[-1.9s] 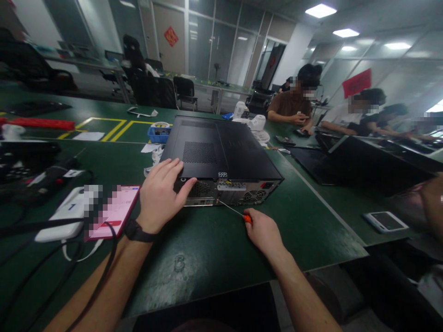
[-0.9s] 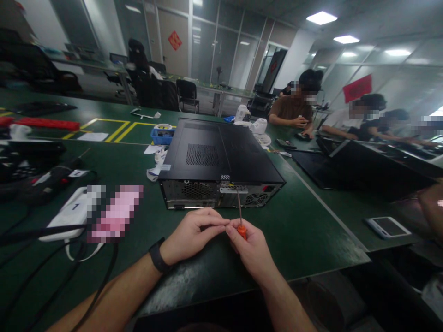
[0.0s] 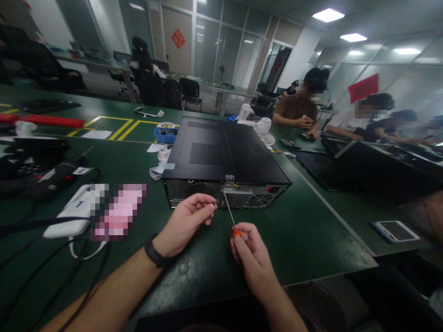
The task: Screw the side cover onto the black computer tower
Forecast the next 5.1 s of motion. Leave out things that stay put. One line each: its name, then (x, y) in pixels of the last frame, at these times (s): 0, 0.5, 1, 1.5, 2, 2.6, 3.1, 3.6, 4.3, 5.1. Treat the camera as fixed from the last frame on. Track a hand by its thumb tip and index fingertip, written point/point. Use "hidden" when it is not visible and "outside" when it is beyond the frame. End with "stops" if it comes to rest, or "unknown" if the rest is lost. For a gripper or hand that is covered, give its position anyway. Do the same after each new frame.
orange and black screwdriver: (236, 232) (239, 239) (238, 242) (227, 249) (222, 248) (226, 235) (226, 231) stops
small metal screw: (216, 206) (211, 203) (211, 205) (213, 206) (220, 202) (223, 188) (222, 186) (222, 187) hidden hidden
left hand: (217, 206)/(215, 203) (212, 204)/(211, 199) (211, 203)/(212, 202) (214, 204)/(216, 202) (220, 200)/(222, 198) (223, 189)/(227, 188) (220, 188)/(226, 186) (223, 191)/(228, 194) (228, 274)/(223, 278) (228, 259)/(241, 270)
right hand: (236, 234)/(232, 231) (238, 244)/(235, 236) (237, 248)/(232, 241) (225, 252)/(218, 250) (221, 249)/(212, 249) (226, 232)/(217, 235) (224, 230)/(215, 232) (224, 227)/(215, 233) (214, 227)/(220, 232) (252, 164)/(255, 172)

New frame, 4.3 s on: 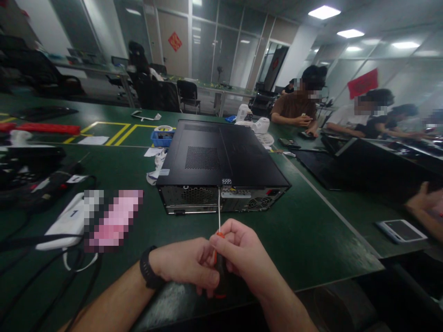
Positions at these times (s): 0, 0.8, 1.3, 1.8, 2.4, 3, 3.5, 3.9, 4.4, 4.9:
orange and black screwdriver: (220, 237) (221, 239) (223, 238) (225, 238) (224, 240) (227, 239) (234, 237) (238, 236) (235, 237) (246, 220)
left hand: (224, 287)/(221, 290) (223, 271)/(238, 281) (227, 270)/(239, 276) (229, 269)/(240, 274) (229, 259)/(240, 269) (230, 246)/(227, 264) (197, 189)/(183, 166) (198, 186)/(189, 171) (200, 186)/(189, 171) (211, 179)/(201, 165)
right hand: (209, 236)/(217, 240) (248, 168)/(251, 176) (233, 144)/(236, 157) (244, 174)/(243, 174) (226, 299)/(239, 245) (226, 266)/(225, 246) (238, 261)/(232, 243) (244, 257)/(239, 246) (242, 256)/(238, 248) (252, 235)/(249, 228)

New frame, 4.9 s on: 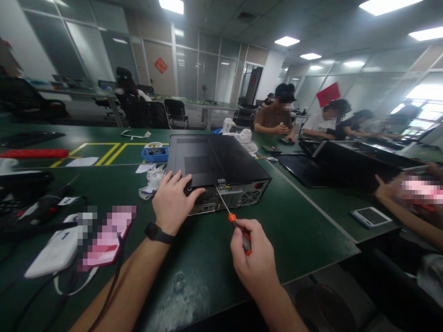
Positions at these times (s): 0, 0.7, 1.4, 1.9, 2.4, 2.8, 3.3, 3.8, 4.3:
orange and black screwdriver: (232, 219) (239, 210) (239, 209) (237, 213) (236, 214) stops
left hand: (201, 188)/(190, 176) (205, 185)/(197, 180) (209, 184)/(200, 173) stops
right hand: (238, 231)/(235, 225) (243, 223)/(249, 217) (248, 220)/(248, 215) (243, 228)/(251, 217) (243, 233)/(252, 225) (243, 238)/(248, 227) (242, 239)/(247, 227) (242, 238)/(246, 225) (245, 240)/(249, 228)

